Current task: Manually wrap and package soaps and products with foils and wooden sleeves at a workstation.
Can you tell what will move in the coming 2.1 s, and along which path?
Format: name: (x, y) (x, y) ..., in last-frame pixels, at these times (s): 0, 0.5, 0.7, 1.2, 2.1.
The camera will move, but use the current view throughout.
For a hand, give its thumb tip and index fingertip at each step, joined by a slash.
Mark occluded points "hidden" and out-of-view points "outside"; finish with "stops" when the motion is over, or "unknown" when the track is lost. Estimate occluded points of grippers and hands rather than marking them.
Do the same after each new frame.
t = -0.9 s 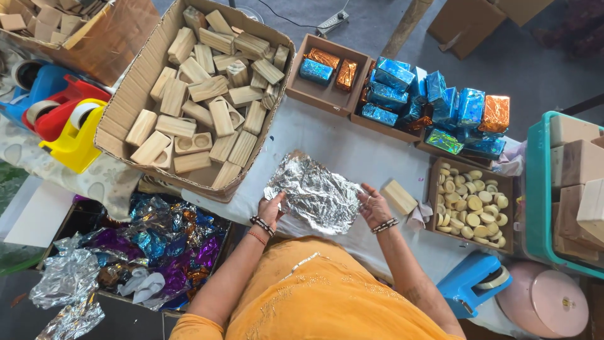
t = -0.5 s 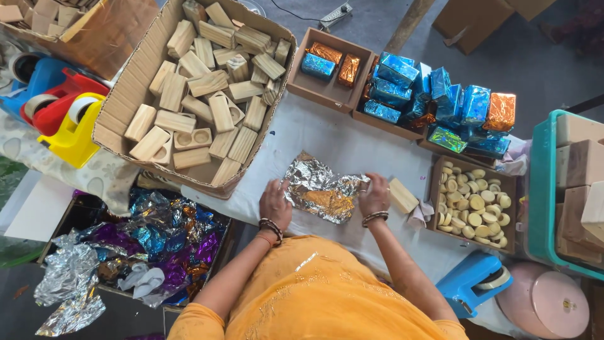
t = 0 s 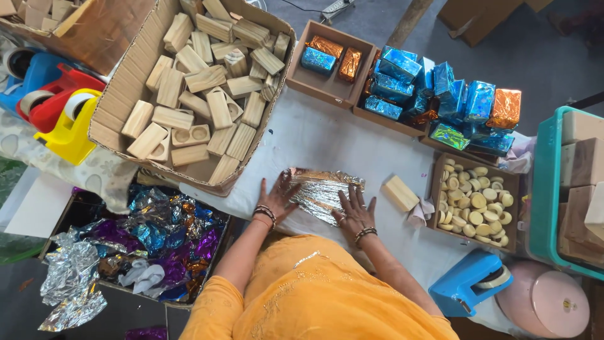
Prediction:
left hand: (298, 206)/(301, 184) (291, 197)/(289, 178) (316, 216)/(322, 207) (309, 199)/(305, 177) (312, 188)/(311, 168)
right hand: (331, 212)/(339, 191) (343, 212)/(347, 191) (349, 209)/(348, 187) (336, 221)/(335, 201) (332, 220)/(333, 201)

